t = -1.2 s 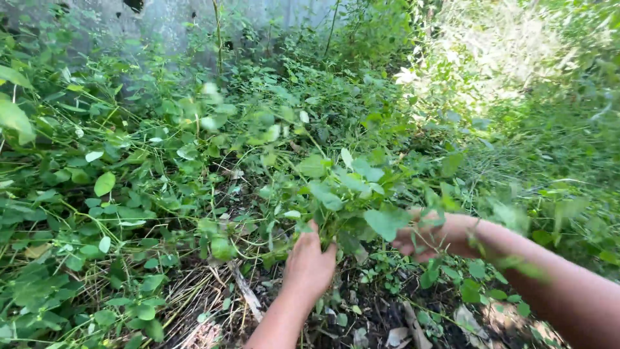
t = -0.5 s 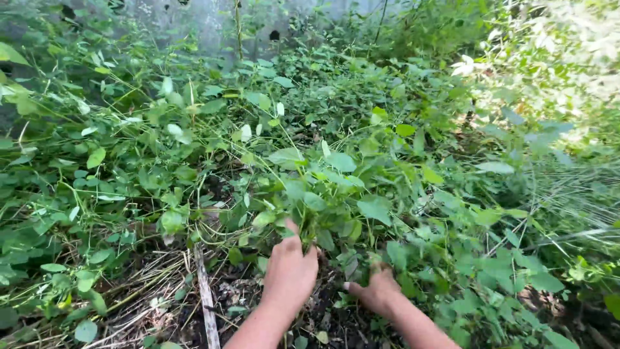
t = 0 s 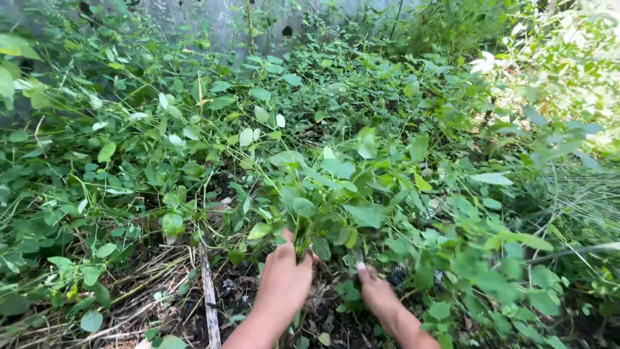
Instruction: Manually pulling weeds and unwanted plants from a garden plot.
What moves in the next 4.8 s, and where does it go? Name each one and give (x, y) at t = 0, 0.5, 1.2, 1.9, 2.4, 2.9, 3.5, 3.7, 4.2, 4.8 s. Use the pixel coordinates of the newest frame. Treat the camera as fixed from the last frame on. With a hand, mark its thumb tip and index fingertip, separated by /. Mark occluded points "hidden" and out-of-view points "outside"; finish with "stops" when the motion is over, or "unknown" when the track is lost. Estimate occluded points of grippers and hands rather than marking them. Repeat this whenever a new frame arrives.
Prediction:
bunch of leafy weeds: (315, 199) (309, 200) (320, 200) (332, 199) (331, 212) (327, 210) (316, 208) (313, 206) (307, 205) (302, 204)
leafy green weed: (383, 218) (383, 215) (383, 196) (387, 184) hidden hidden hidden hidden hidden hidden
long-stemmed leafy weed: hidden hidden hidden hidden (441, 252) (441, 252) (432, 237) (443, 215) (429, 224) (431, 204)
left hand: (309, 252)/(283, 231) (306, 255)/(292, 226) (318, 249)/(291, 226) (338, 255)/(316, 226) (326, 264)/(305, 236) (325, 266)/(307, 240) (314, 261)/(300, 246) (314, 261)/(297, 246) (307, 255)/(284, 233) (300, 254)/(279, 234)
right hand: (362, 265)/(362, 269) (377, 271)/(369, 283) (377, 244)/(381, 239) (370, 246)/(365, 241) (394, 337)/(387, 330) (375, 348)/(363, 329) (394, 277)/(393, 300) (418, 245)/(415, 264) (396, 276)/(390, 290) (401, 223)/(391, 231)

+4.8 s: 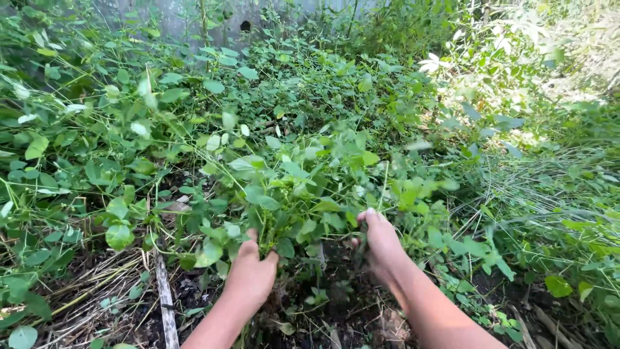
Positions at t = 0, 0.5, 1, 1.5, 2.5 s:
bunch of leafy weeds: (273, 199) (261, 187) (252, 193) (257, 193) (316, 189)
long-stemmed leafy weed: (395, 189) (367, 207) (363, 217) (372, 194) (370, 181)
left hand: (274, 248)/(252, 230) (255, 240)/(235, 216) (244, 248)/(224, 222) (251, 250)/(240, 223) (345, 248)/(313, 220)
right hand: (370, 211)/(361, 219) (326, 259)/(325, 257) (320, 262)/(309, 264) (343, 231)/(341, 243) (358, 235)/(339, 212)

